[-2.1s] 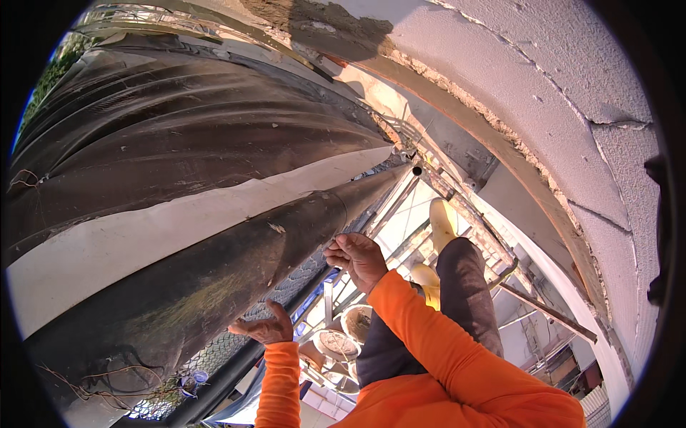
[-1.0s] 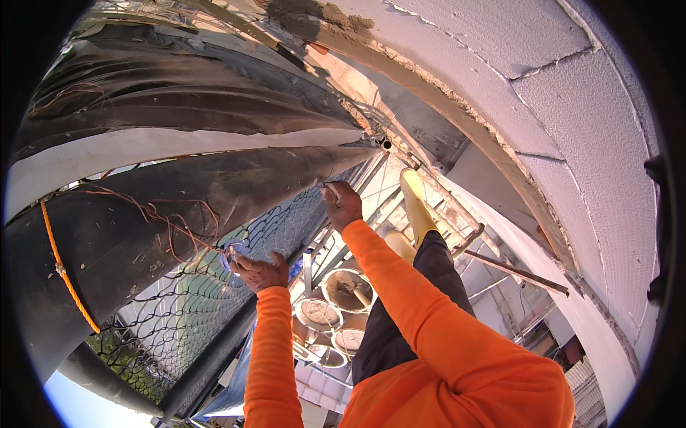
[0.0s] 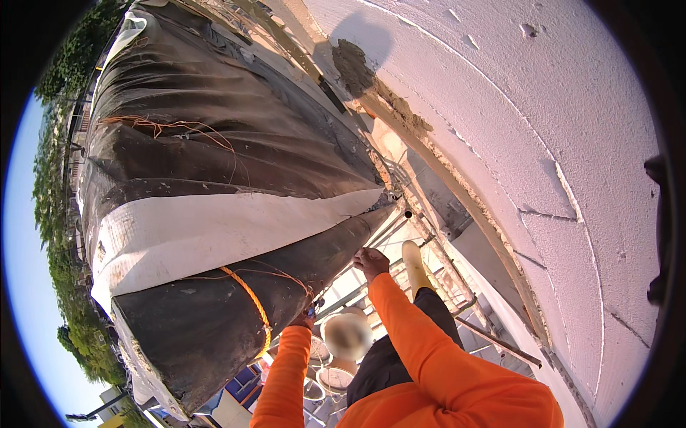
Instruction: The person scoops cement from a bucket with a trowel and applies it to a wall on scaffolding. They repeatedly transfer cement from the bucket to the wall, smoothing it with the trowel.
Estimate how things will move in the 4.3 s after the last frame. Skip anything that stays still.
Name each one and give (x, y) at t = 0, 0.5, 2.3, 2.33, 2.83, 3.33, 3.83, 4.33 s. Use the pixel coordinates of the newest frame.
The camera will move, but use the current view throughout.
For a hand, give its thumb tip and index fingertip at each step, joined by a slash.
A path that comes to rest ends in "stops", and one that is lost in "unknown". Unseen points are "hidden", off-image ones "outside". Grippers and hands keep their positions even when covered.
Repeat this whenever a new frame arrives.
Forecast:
left hand: (313, 303)/(295, 290) (287, 362)/(250, 350) (42, 280)/(38, 254) (31, 262)/(26, 237) (106, 186)/(104, 141) (98, 182)/(69, 151) (185, 420)/(171, 418) (389, 365)/(391, 367)
right hand: (359, 246)/(356, 248) (363, 247)/(358, 257) (81, 118)/(92, 124) (86, 115)/(96, 119) (311, 151)/(306, 153) (316, 193)/(307, 183) (341, 146)/(326, 128) (386, 327)/(388, 324)

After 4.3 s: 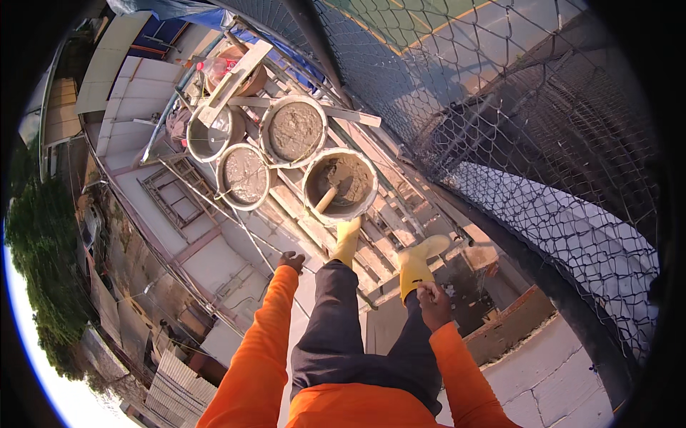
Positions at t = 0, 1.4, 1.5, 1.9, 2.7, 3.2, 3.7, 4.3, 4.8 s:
white cement bucket with yellow handle: (340, 186) (369, 238) (373, 250) (414, 293) (376, 279) (267, 283) (232, 280) (271, 245) (271, 239)
trowel with wooden handle: (331, 194) (363, 260) (368, 271) (430, 278) (387, 259) (320, 269) (288, 256) (276, 221) (276, 221)
wooden plastering float: (234, 82) (234, 82) (234, 82) (234, 82) (234, 82) (234, 82) (234, 82) (243, 82) (236, 68)
left hand: (303, 255)/(295, 252) (344, 267)/(340, 260) (340, 276)/(335, 268) (353, 309)/(355, 294) (329, 319)/(325, 306) (274, 327)/(271, 317) (258, 326)/(252, 318) (293, 305)/(292, 303) (292, 291)/(290, 290)
right hand: (422, 288)/(420, 285) (386, 273)/(386, 267) (389, 298)/(393, 291) (440, 311)/(447, 305) (415, 292)/(421, 283) (319, 305)/(325, 283) (253, 256)/(254, 242) (235, 83)/(231, 79) (221, 78)/(214, 71)

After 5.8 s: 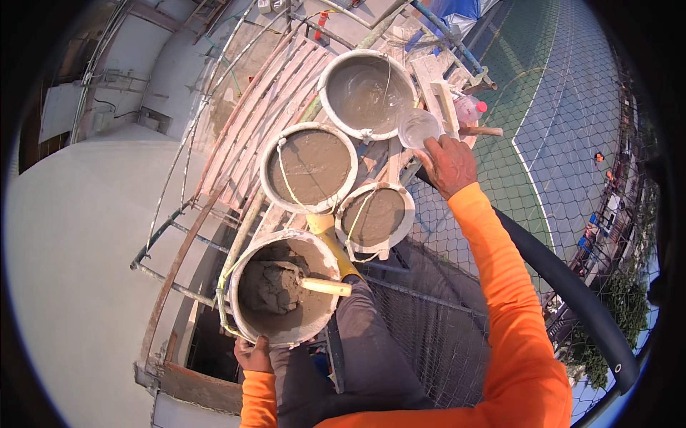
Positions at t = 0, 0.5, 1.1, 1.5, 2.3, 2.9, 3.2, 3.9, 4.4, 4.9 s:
white cement bucket with yellow handle: (284, 287) (289, 294) (274, 312) (265, 348) (227, 416) outside outside outside outside outside
trowel with wooden handle: (309, 282) (309, 282) (309, 282) (299, 311) (221, 330) (255, 355) (266, 373) (282, 386) (291, 380) (293, 391)
clear plastic scoop cup: (419, 131) (349, 329) (426, 146) (355, 123) hidden hidden hidden hidden hidden hidden
left hand: (264, 337)/(260, 328) (269, 340)/(263, 332) (258, 361)/(250, 350) (262, 392)/(253, 384) outside/(247, 421) outside outside outside outside outside
right hand: (419, 154)/(428, 149) (328, 329)/(327, 316) (420, 152)/(429, 143) (319, 339)/(312, 310) (219, 382)/(214, 376) (248, 408)/(239, 395) (266, 426)/(261, 415) outside/(285, 421) (291, 420)/(285, 412) outside/(287, 424)

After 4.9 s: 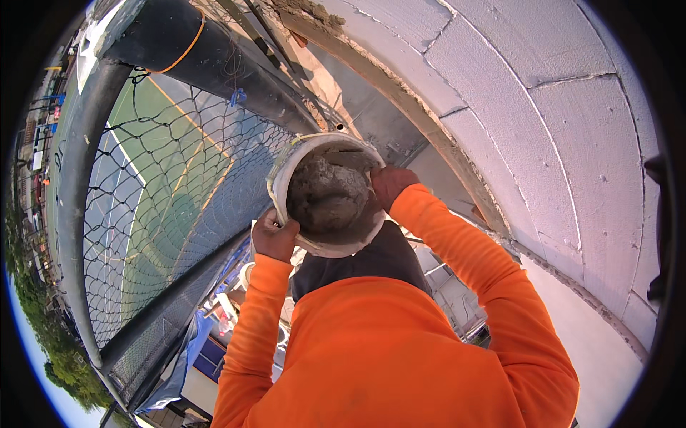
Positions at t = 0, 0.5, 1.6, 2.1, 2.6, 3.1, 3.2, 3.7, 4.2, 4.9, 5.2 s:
white cement bucket with yellow handle: (329, 195) (306, 199) (293, 194) (293, 188) (303, 178) (320, 151) (322, 148) (331, 136) (327, 141) (336, 143) (338, 145)
trowel with wooden handle: (354, 184) (315, 207) (314, 222) (308, 208) (333, 170) (341, 172) (349, 143) (359, 156) (351, 90) (359, 136) (357, 93)
left hand: (292, 223)/(293, 219) (274, 229)/(274, 223) (264, 225)/(265, 222) (268, 224)/(268, 219) (277, 215)/(278, 212) (295, 185)/(294, 182) (297, 183)/(296, 181) (305, 171)/(305, 167) (306, 176)/(304, 173) (318, 181)/(318, 181) (322, 181)/(321, 180)
right hand: (375, 198)/(375, 185) (344, 218)/(347, 206) (337, 229)/(334, 213) (323, 220)/(330, 210) (353, 176)/(365, 173) (371, 166)/(376, 157) (386, 151)/(393, 143) (387, 162)/(392, 154) (377, 103)/(382, 89) (382, 134)/(386, 122) (377, 95)/(382, 87)

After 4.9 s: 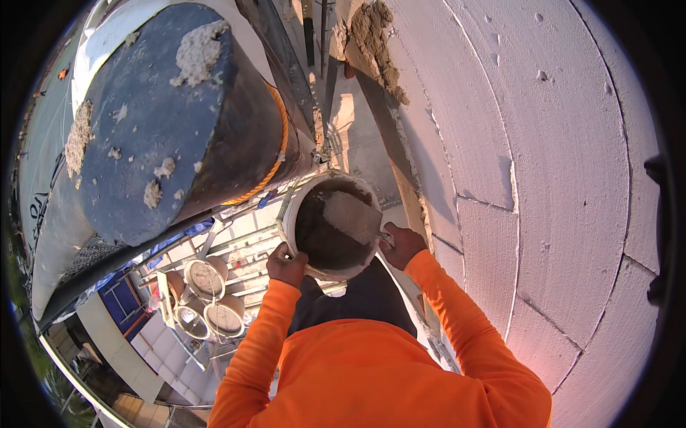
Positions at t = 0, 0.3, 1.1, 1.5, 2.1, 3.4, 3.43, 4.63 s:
white cement bucket with yellow handle: (332, 225) (334, 228) (335, 232) (340, 241) (323, 245) (328, 237) (327, 238) (335, 234)
trowel with wooden handle: (355, 218) (375, 179) (414, 153) (356, 242) (356, 211) (353, 97) (345, 96) (342, 219)
left hand: (301, 254)/(300, 253) (304, 257)/(303, 253) (306, 258)/(303, 252) (306, 262)/(305, 250) (291, 266)/(291, 263) (301, 267)/(299, 261) (300, 267)/(299, 261) (302, 259)/(302, 253)
right hand: (378, 242)/(387, 229) (394, 208)/(403, 198) (428, 194)/(429, 191) (357, 256)/(367, 246) (379, 244)/(386, 231) (372, 117)/(379, 117) (364, 116)/(370, 118) (364, 248)/(367, 237)

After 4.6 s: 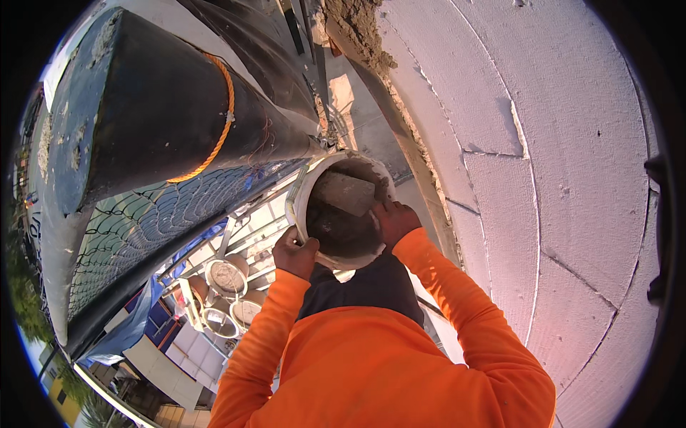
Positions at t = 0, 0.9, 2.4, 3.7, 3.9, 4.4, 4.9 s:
white cement bucket with yellow handle: (343, 210) (334, 217) (329, 218) (325, 222) (321, 222) (342, 217) (340, 220)
trowel with wooden handle: (348, 194) (326, 232) (411, 130) (352, 180) (400, 67) (369, 207) (344, 213)
left hand: (312, 240)/(311, 234) (304, 247)/(305, 240) (303, 244)/(300, 236) (298, 251)/(297, 247) (295, 251)/(294, 245) (311, 245)/(309, 237) (307, 244)/(305, 246)
right hand: (376, 221)/(377, 209) (361, 245)/(363, 233) (418, 156)/(423, 165) (382, 192)/(391, 193) (401, 102)/(403, 113) (391, 228)/(393, 216) (373, 242)/(375, 227)

